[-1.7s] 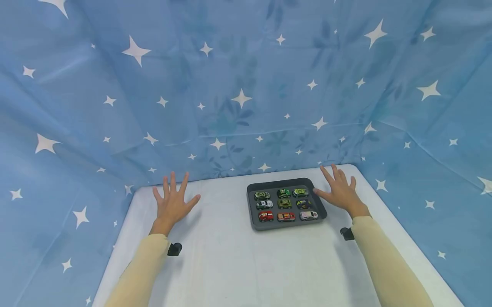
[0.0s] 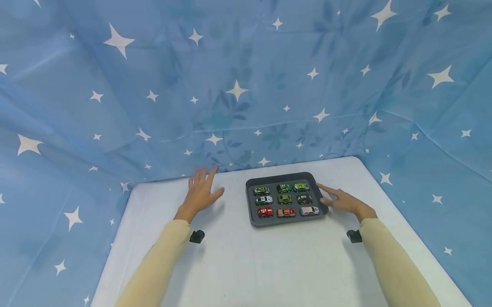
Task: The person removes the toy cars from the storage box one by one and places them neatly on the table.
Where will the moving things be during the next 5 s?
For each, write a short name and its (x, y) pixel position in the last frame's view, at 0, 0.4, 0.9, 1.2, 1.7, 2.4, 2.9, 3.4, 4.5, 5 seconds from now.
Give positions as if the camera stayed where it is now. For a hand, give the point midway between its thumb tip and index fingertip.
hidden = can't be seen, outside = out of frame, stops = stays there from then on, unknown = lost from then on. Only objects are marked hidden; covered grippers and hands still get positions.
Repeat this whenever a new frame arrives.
lime green and silver toy car: (301, 187) (301, 187) (301, 187) (301, 187) (303, 188) (304, 186) (290, 176) (267, 174) (231, 195) (230, 198)
left hand: (224, 177) (260, 170) (298, 174) (306, 180) (309, 190) (309, 188) (297, 179) (272, 176) (235, 197) (235, 200)

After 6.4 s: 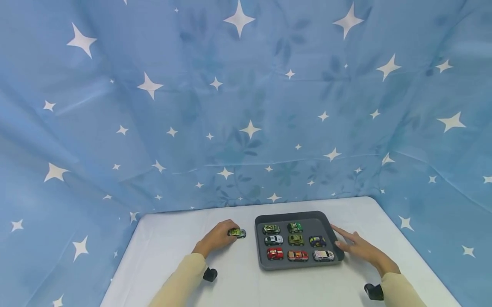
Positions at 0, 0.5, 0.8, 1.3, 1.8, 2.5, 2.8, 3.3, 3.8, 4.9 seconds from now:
black toy car with yellow markings: (317, 241) (317, 241) (317, 241) (317, 241) (317, 241) (317, 241) (317, 241) (319, 243) (318, 242) (294, 218)
left hand: (241, 236) (249, 222) (263, 212) (292, 210) (314, 216) (330, 232) (329, 237) (324, 243) (325, 243) (301, 220)

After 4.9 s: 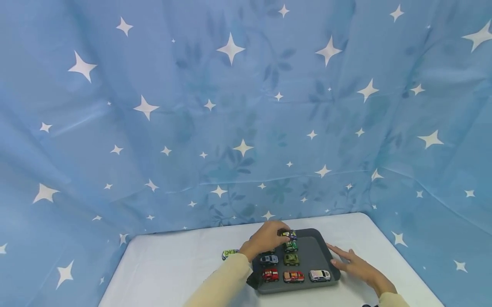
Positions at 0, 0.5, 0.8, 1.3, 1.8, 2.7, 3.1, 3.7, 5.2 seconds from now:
black toy car with yellow markings: (288, 235) (257, 233) (244, 242) (234, 258) (232, 268) stops
left hand: (295, 236) (264, 235) (251, 244) (240, 261) (238, 270) (235, 263) (234, 251) (255, 243) (331, 271)

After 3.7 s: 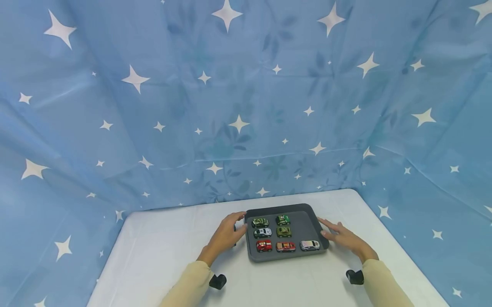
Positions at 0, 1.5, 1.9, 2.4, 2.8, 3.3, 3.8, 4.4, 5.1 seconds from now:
white and pink toy car: (310, 246) (310, 246) (313, 246) (313, 245) (312, 241) (293, 230) (263, 223) (239, 236) (231, 255)
left hand: (250, 220) (321, 243) (319, 248) (318, 247) (318, 241) (300, 231) (269, 225) (246, 238) (236, 256)

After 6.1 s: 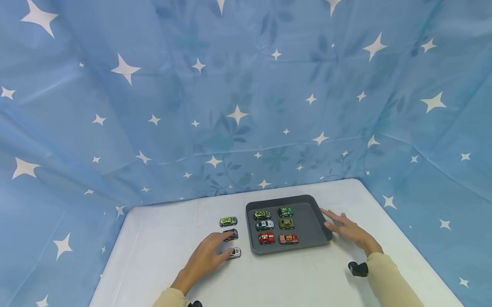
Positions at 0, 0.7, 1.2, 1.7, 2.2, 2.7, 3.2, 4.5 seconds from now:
emerald green toy car: (285, 211) (285, 211) (285, 211) (285, 211) (285, 211) (286, 212) (285, 213) (246, 195)
left hand: (236, 242) (247, 220) (269, 205) (287, 202) (290, 205) (289, 211) (288, 215) (247, 197)

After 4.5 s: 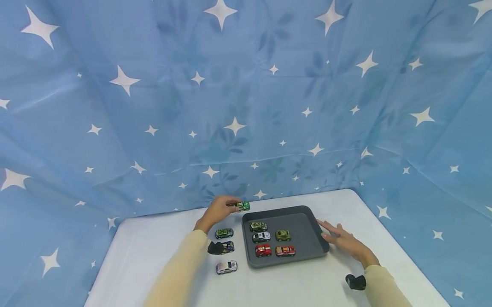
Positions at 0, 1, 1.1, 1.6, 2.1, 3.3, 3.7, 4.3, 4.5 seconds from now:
emerald green toy car: (243, 206) (199, 233) (199, 234) stops
left hand: (244, 207) (200, 234) (200, 235) (200, 238) (202, 230) (266, 210) (280, 219) (290, 229) (290, 233)

